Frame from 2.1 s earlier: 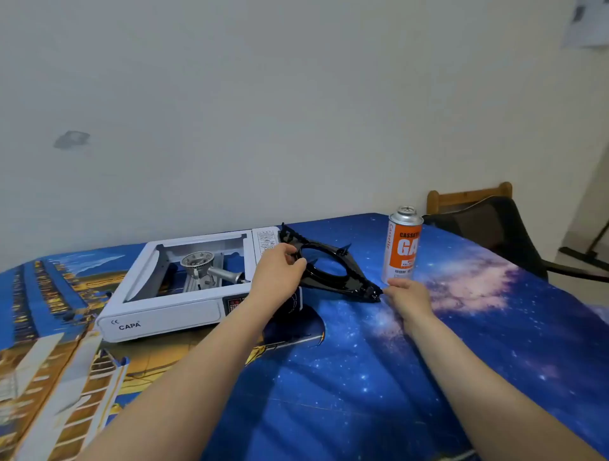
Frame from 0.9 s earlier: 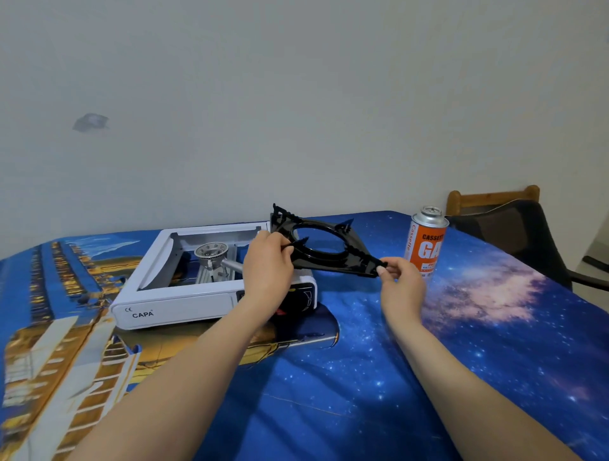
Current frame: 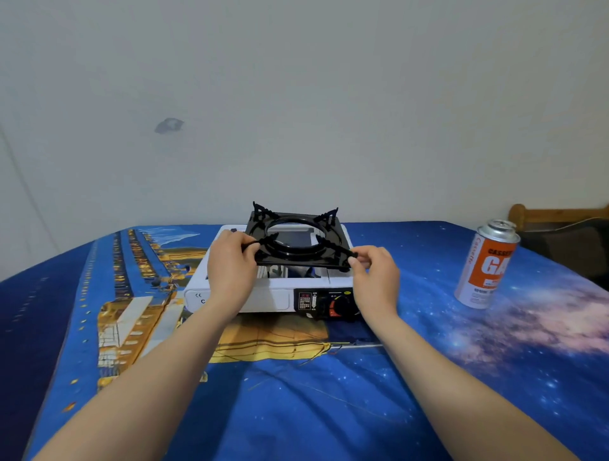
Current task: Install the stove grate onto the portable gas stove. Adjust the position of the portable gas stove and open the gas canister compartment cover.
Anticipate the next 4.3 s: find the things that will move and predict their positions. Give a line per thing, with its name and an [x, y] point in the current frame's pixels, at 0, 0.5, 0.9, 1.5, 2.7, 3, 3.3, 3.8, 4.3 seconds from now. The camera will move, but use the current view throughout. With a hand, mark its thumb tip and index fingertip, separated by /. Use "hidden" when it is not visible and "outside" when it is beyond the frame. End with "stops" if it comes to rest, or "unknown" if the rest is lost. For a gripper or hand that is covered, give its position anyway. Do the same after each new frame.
black stove grate: [296, 239] [260, 247] [253, 248] [253, 245] [282, 254] stops
left hand: [251, 239]/[254, 241] [227, 248]/[229, 251] [224, 254]/[224, 256] [224, 257]/[225, 260] [286, 277]/[278, 298] [291, 280]/[275, 297] [283, 281]/[272, 293] [263, 281]/[264, 288] [259, 279]/[254, 290]
right hand: [355, 259]/[351, 253] [328, 261]/[323, 258] [321, 264]/[316, 260] [317, 267]/[314, 262] [363, 272]/[357, 280] [359, 272]/[362, 275] [350, 278]/[360, 276] [343, 283]/[352, 289] [358, 276]/[374, 278]

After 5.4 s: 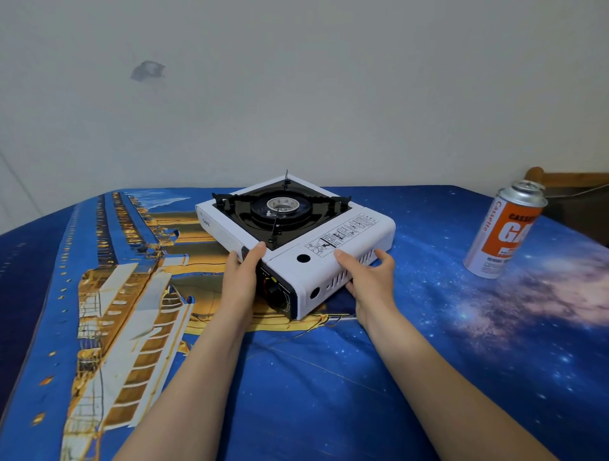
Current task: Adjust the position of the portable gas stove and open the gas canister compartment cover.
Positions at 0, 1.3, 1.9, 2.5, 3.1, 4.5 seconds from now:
white portable gas stove: [294, 237] [302, 234] [308, 232] stops
left hand: [266, 244]/[262, 247] [263, 254]/[256, 247] [248, 256]/[240, 252] [246, 246]/[239, 245] [246, 244]/[237, 238] [237, 242]/[238, 228]
right hand: [338, 253]/[369, 245] [385, 243]/[387, 239] [390, 244]/[387, 240] [392, 246]/[388, 252] [396, 247]/[394, 262] [256, 274]/[263, 239]

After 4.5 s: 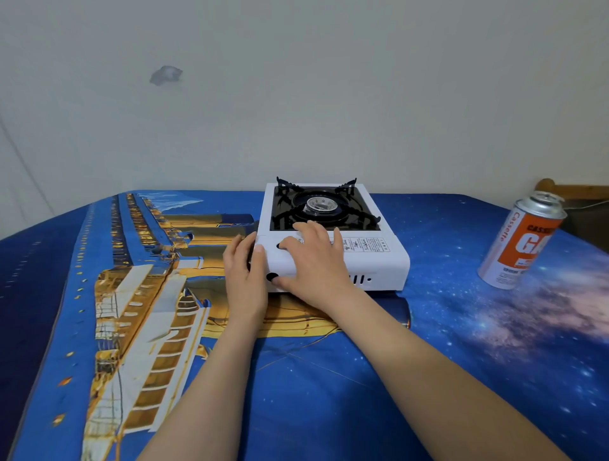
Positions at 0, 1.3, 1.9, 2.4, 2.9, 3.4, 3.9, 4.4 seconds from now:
left hand: [256, 246]/[256, 233] [274, 248]/[268, 232] [270, 232]/[272, 242] [272, 234]/[270, 239] [279, 227]/[272, 234] [281, 226]/[275, 231] [269, 218]/[261, 233] [276, 226]/[258, 238]

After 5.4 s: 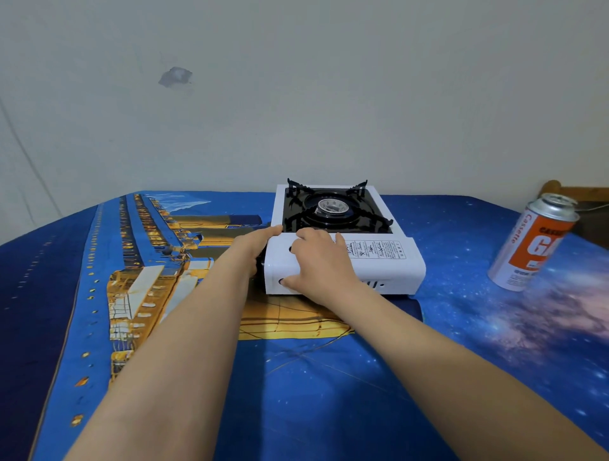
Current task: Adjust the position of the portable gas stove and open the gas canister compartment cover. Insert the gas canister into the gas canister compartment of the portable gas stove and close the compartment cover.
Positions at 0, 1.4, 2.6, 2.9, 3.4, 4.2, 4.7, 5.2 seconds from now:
white portable gas stove: [340, 239] [340, 242] [341, 250] stops
left hand: [285, 227]/[271, 242] [255, 236]/[265, 257] [246, 284]/[266, 282] [245, 293]/[248, 272] [262, 265]/[258, 237] [472, 240]/[471, 212] [523, 256]/[500, 234] [532, 264]/[528, 235]
right hand: [283, 277]/[294, 250] [409, 259]/[411, 256] [428, 285]/[415, 284] [430, 292]/[413, 284] [461, 276]/[457, 261] [533, 266]/[562, 254] [524, 258]/[567, 251] [514, 253]/[537, 241]

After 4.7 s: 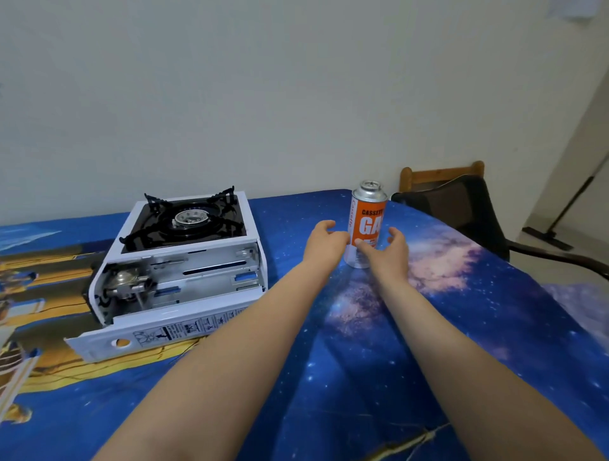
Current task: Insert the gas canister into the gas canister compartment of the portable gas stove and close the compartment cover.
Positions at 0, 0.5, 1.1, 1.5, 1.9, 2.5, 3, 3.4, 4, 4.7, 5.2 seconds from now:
orange and white gas canister: [365, 224] [366, 224] [324, 216] [245, 216] [193, 226] [175, 230] [170, 238] [185, 240] [203, 253] [202, 266] [205, 272]
left hand: [346, 238]/[334, 221] [357, 243]/[357, 219] [316, 230]/[308, 214] [252, 212]/[238, 213] [190, 216]/[177, 219] [157, 220]/[162, 219] [126, 232]/[132, 227] [109, 214]/[118, 222] [146, 269]/[147, 270] [134, 268]/[135, 269] [136, 268]/[136, 267]
right hand: [357, 239]/[390, 227] [352, 236]/[367, 223] [314, 237]/[339, 213] [255, 227]/[266, 204] [210, 239]/[204, 209] [173, 264]/[181, 201] [174, 270]/[167, 213] [176, 266]/[167, 216] [196, 276]/[177, 234] [194, 285]/[174, 247] [191, 297]/[177, 252]

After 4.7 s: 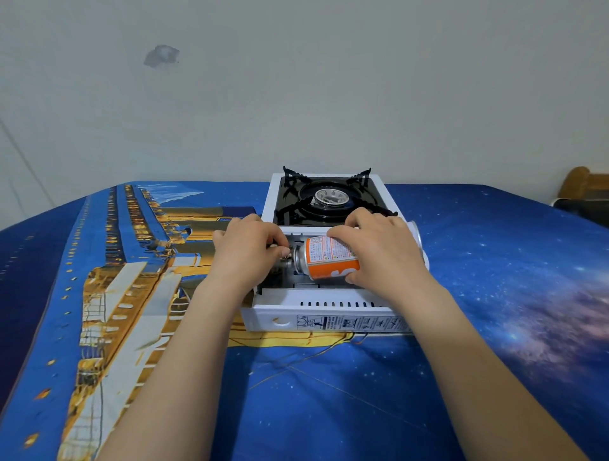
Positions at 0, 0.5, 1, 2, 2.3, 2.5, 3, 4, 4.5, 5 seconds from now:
left hand: [289, 243]/[289, 243] [290, 243]/[290, 242] [292, 242]/[291, 243] [294, 243]/[294, 240] [294, 242]/[294, 241] [294, 241]/[295, 241] [291, 237]/[296, 240] [265, 231]/[293, 230] [275, 233]/[295, 242] [301, 238]/[302, 220]
right hand: [344, 273]/[329, 228] [337, 284]/[328, 233] [337, 290]/[330, 238] [340, 283]/[329, 233] [341, 285]/[333, 229] [342, 278]/[331, 231] [340, 273]/[329, 230] [340, 274]/[334, 227] [340, 274]/[335, 228] [330, 262]/[332, 223]

